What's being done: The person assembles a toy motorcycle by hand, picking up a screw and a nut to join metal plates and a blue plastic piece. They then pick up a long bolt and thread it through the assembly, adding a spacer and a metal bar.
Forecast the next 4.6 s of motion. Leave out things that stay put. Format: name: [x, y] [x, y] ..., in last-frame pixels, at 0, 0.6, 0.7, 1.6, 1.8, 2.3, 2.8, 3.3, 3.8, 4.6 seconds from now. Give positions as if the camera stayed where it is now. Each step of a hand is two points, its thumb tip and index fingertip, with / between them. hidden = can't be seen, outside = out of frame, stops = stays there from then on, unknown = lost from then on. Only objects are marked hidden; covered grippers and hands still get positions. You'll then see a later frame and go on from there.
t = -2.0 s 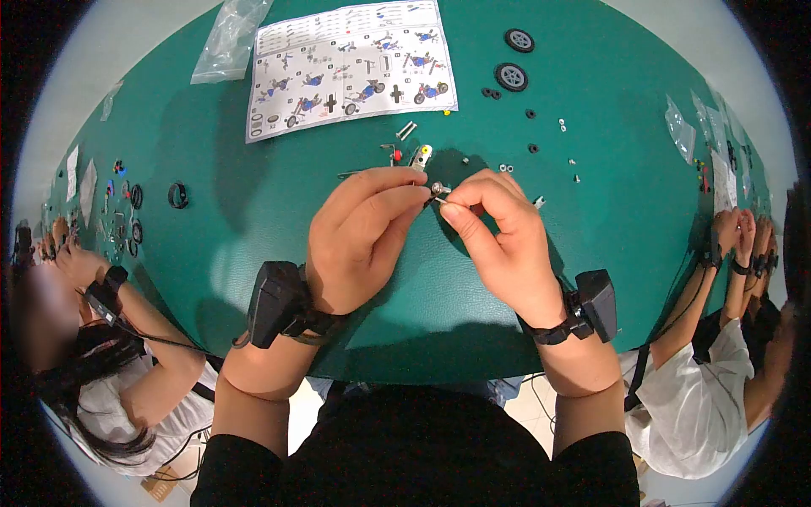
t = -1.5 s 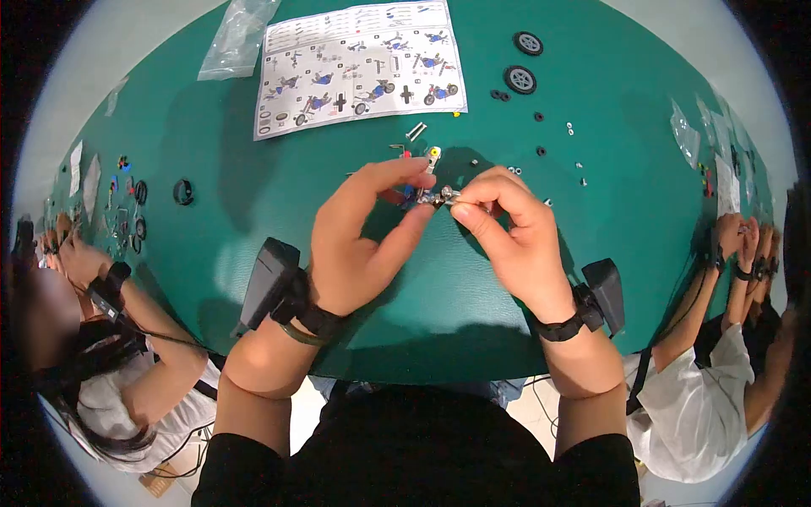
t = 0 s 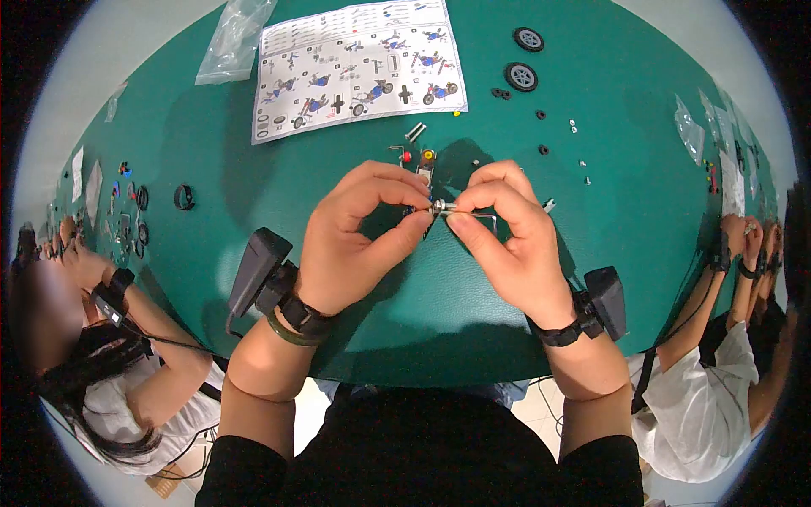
thin L-shaped metal screwdriver: [475, 213] [470, 213] [471, 214] [472, 215] [470, 212] [473, 213] [468, 215] [455, 211] [469, 215] [454, 213]

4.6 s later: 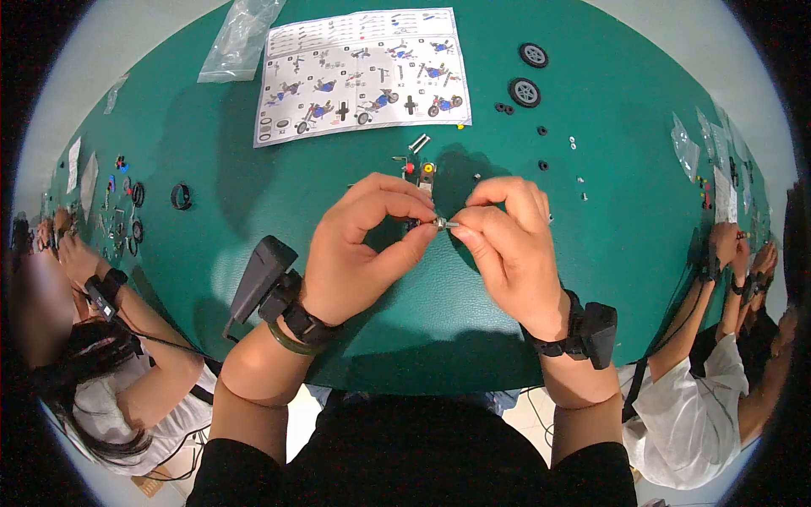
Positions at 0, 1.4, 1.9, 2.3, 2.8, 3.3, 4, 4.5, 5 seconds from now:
blue and metal toy motorcycle assembly: hidden [427, 203] [426, 201] [427, 208] [430, 233] stops
thin L-shaped metal screwdriver: [456, 226] [457, 223] [469, 220] [467, 229] [484, 221] [482, 224] [481, 228] [480, 231] [462, 226]

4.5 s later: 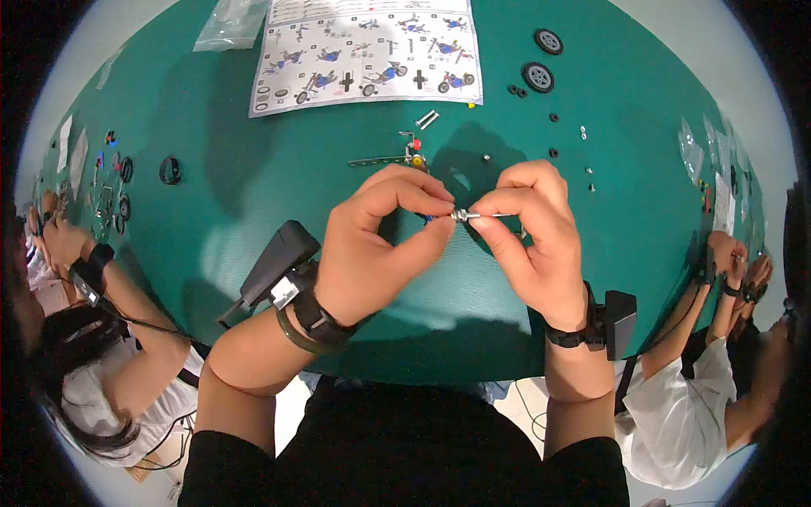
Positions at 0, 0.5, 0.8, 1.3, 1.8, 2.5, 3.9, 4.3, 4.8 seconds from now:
thin L-shaped metal screwdriver: [492, 215] [472, 210] [492, 216] [474, 223] [490, 227] [475, 230] [477, 231] [478, 222] [473, 223]
left hand: [439, 228]/[441, 214] [439, 228]/[441, 214] [442, 230]/[443, 217] [445, 236]/[441, 221] [447, 237]/[445, 225] [449, 243]/[446, 227] [449, 241]/[448, 226] [443, 237]/[445, 221] [444, 232]/[449, 216]
right hand: [474, 227]/[483, 213] [470, 231]/[485, 214] [476, 228]/[488, 212] [470, 234]/[482, 219] [472, 241]/[484, 220] [473, 246]/[480, 227] [478, 246]/[484, 225] [482, 229]/[489, 216] [478, 236]/[490, 226]

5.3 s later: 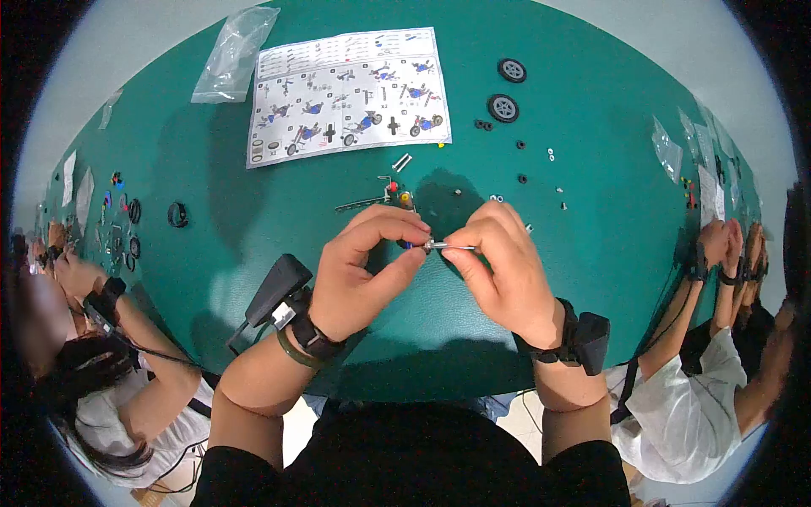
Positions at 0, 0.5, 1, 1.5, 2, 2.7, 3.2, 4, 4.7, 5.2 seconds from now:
blue and metal toy motorcycle assembly: [411, 242] [407, 239] [409, 241] [412, 243] [412, 240] [418, 228] [417, 225] [416, 225] [421, 225] [416, 234]
thin L-shaped metal screwdriver: [456, 247] [443, 247] [441, 250] [443, 245] [477, 218] [477, 255] hidden hidden [464, 257] [464, 257]
right hand: [446, 257]/[455, 242] [444, 261]/[453, 247] [444, 261]/[456, 249] [446, 256]/[454, 245] [478, 232]/[475, 218] [444, 260]/[447, 245] [445, 260]/[447, 242] [438, 263]/[447, 239] [429, 280]/[444, 268] [432, 279]/[444, 264]

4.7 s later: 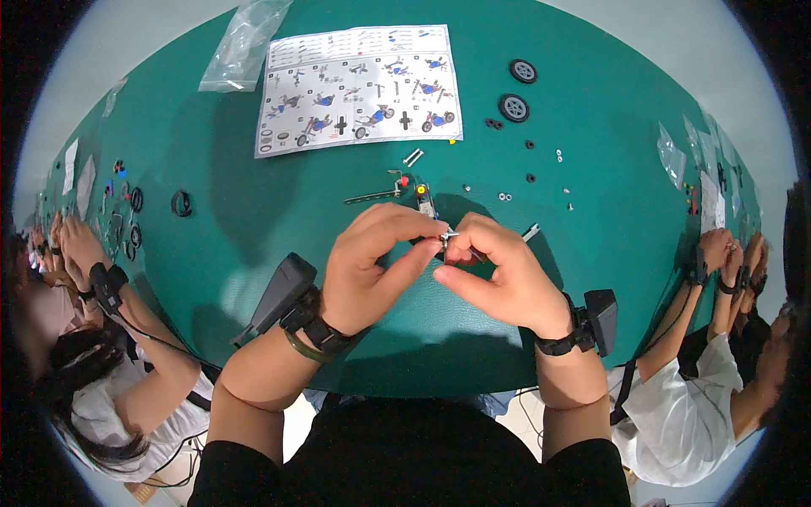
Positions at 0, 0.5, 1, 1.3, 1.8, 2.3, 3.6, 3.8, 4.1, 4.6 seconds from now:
blue and metal toy motorcycle assembly: [433, 221] [428, 229] [438, 242] [435, 246] [432, 243] [428, 235] [427, 222] [426, 221] [427, 224] [428, 227]
thin L-shaped metal screwdriver: [475, 253] [474, 253] [469, 219] [474, 213] [472, 220] [451, 231] hidden hidden hidden hidden
left hand: [429, 249]/[436, 231] [426, 247]/[438, 235] [410, 247]/[440, 222] [429, 263]/[444, 228] [424, 262]/[434, 235] [421, 267]/[418, 253] [411, 262]/[412, 249] [414, 262]/[412, 251] [419, 266]/[418, 255] [422, 270]/[423, 261]
right hand: [439, 276]/[455, 264] [442, 275]/[454, 260] [468, 261]/[471, 248] [473, 256]/[480, 243] [470, 260]/[478, 249] [443, 276]/[454, 261] [452, 258]/[450, 247] [452, 265]/[451, 252] [453, 267]/[456, 253] [456, 271]/[459, 257]

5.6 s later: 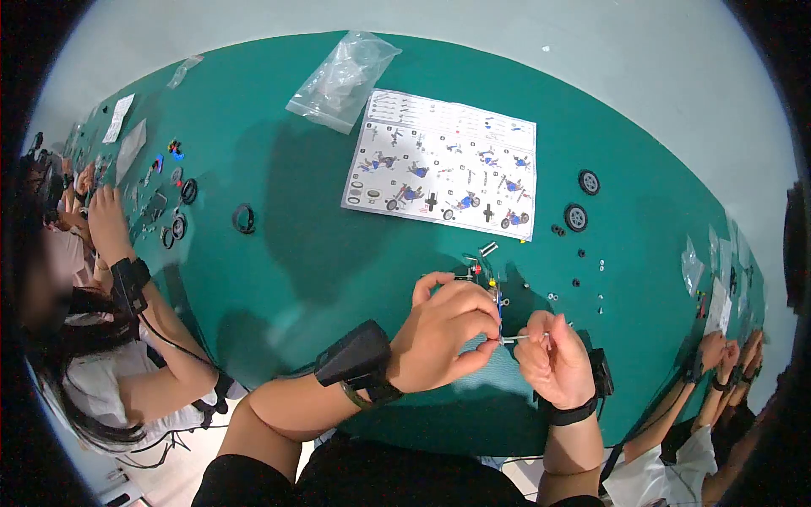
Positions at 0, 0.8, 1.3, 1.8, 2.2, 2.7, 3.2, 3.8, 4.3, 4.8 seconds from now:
blue and metal toy motorcycle assembly: [495, 304] [495, 299] [495, 297] [497, 299] [499, 301] [500, 302] [503, 305] [493, 310] [439, 234] [415, 217]
thin L-shaped metal screwdriver: [518, 337] [523, 326] [522, 324] [523, 325] [523, 326] [526, 324] [560, 304] hidden hidden hidden
left hand: [488, 348]/[491, 339] [487, 339]/[490, 330] [485, 335]/[489, 326] [483, 334]/[489, 326] [484, 335]/[488, 326] [487, 336]/[491, 330] [485, 338]/[506, 323] [467, 319]/[496, 312] [434, 253]/[422, 230] [414, 215]/[409, 196]
right hand: [562, 317]/[537, 335] [559, 316]/[543, 320] [553, 322]/[541, 316] [552, 319]/[547, 323] [551, 318]/[550, 326] [554, 314]/[543, 314] [587, 293]/[571, 298] [614, 277]/[594, 280] [562, 289]/[558, 291] [460, 306]/[458, 289]

